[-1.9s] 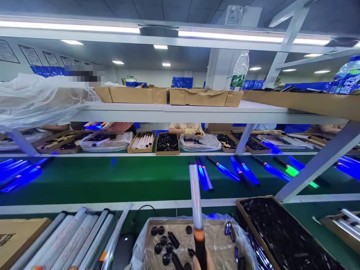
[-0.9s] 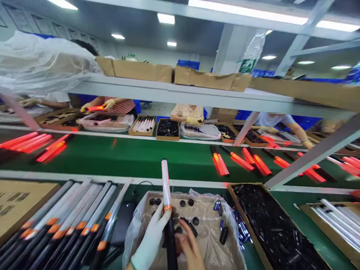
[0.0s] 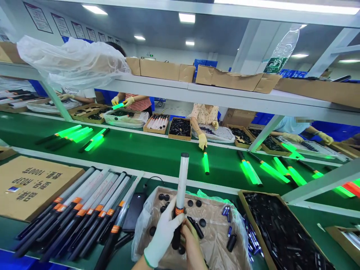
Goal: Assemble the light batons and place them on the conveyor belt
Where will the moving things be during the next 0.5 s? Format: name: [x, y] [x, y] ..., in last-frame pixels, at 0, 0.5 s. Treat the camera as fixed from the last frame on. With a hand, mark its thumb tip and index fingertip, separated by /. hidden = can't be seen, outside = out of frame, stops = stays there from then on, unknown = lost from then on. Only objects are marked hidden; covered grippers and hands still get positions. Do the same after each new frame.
light baton with white tube: [179, 208] [178, 216]
left hand: [184, 213]/[181, 196] [183, 221]/[182, 203]
right hand: [179, 224]/[177, 221] [176, 231]/[174, 223]

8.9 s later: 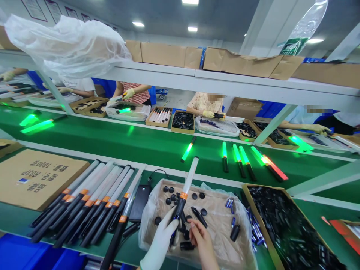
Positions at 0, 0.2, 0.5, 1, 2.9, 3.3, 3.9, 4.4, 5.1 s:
light baton with white tube: [184, 195] [182, 194] [179, 193] [178, 190] [184, 206] [172, 197] [172, 183] [172, 189] [172, 189]
light baton with clear tube: [123, 219] [123, 219] [123, 219] [123, 219] [123, 219] [123, 219] [123, 219] [122, 221] [111, 219]
left hand: [168, 225]/[166, 214] [175, 215]/[175, 204] [171, 214]/[172, 201] [168, 214]/[167, 202] [176, 224]/[178, 218] [168, 218]/[166, 211] [161, 207]/[163, 193] [110, 246]/[111, 239] [101, 256]/outside
right hand: [191, 223]/[186, 222] [190, 218]/[185, 219] [192, 218]/[186, 220] [194, 218]/[189, 222] [189, 206]/[184, 199] [186, 204]/[184, 200] unknown

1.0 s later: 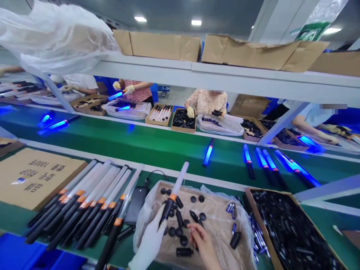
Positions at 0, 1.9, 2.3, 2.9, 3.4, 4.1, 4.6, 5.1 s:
light baton with white tube: [173, 196] [179, 215] [167, 203] [168, 188] [168, 194] stops
light baton with clear tube: [119, 221] [119, 221] [119, 221] [119, 221] [114, 228] [99, 228] [173, 229] [180, 202]
left hand: [161, 222]/[162, 208] [169, 236]/[172, 227] [162, 226]/[161, 218] [156, 213]/[159, 197] [100, 254]/[102, 245] [85, 269]/outside [157, 260]/[165, 240] [177, 232]/[173, 210]
right hand: [189, 229]/[185, 231] [184, 216]/[180, 207] [181, 212]/[180, 206] unknown

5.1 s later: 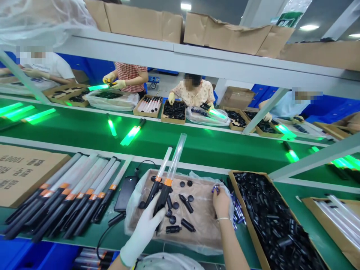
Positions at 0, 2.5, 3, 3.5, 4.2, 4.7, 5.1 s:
light baton with clear tube: [168, 182] hidden hidden [169, 181] [179, 186] [179, 185] [176, 186]
blue battery: [216, 190] [212, 203] [166, 212] [166, 210] hidden hidden hidden
blue battery: hidden hidden hidden hidden [214, 200] [200, 204] [178, 211]
right hand: [216, 191]/[216, 189] [212, 203]/[211, 200] [169, 227]/[163, 219] [165, 222]/[164, 226] [213, 202]/[211, 198] [199, 206]/[200, 197] [177, 217]/[177, 205]

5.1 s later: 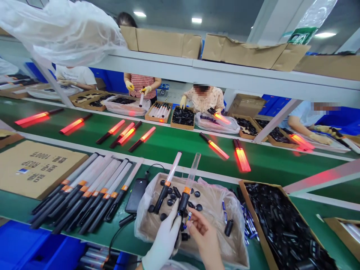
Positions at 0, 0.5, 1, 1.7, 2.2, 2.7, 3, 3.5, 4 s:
light baton with clear tube: [187, 191] [186, 190] [188, 194] [184, 192] [184, 191] [182, 190] [186, 190] [195, 189] [192, 188]
blue battery: hidden hidden hidden [228, 204] [189, 218] [174, 217] [178, 218] [187, 215] hidden
left hand: [181, 215]/[180, 201] [177, 218]/[178, 207] [183, 215]/[184, 209] [180, 226]/[174, 205] [181, 212]/[177, 202] [171, 217]/[173, 212] [175, 215]/[177, 208] [183, 210]/[186, 209] [188, 205]/[182, 197]
right hand: [188, 222]/[188, 209] [182, 222]/[184, 207] [223, 209]/[220, 205] [226, 205]/[226, 198] [192, 215]/[194, 212] [176, 218]/[176, 215] [182, 212]/[181, 211] [191, 210]/[188, 209] [216, 213]/[214, 209]

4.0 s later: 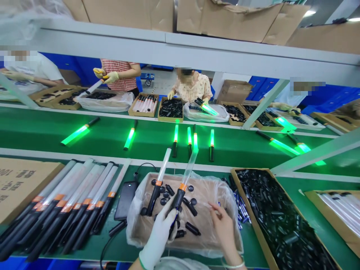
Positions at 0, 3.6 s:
left hand: [179, 207]/[174, 197] [170, 210]/[170, 197]
right hand: [209, 207]/[208, 203] [178, 213]/[177, 215]

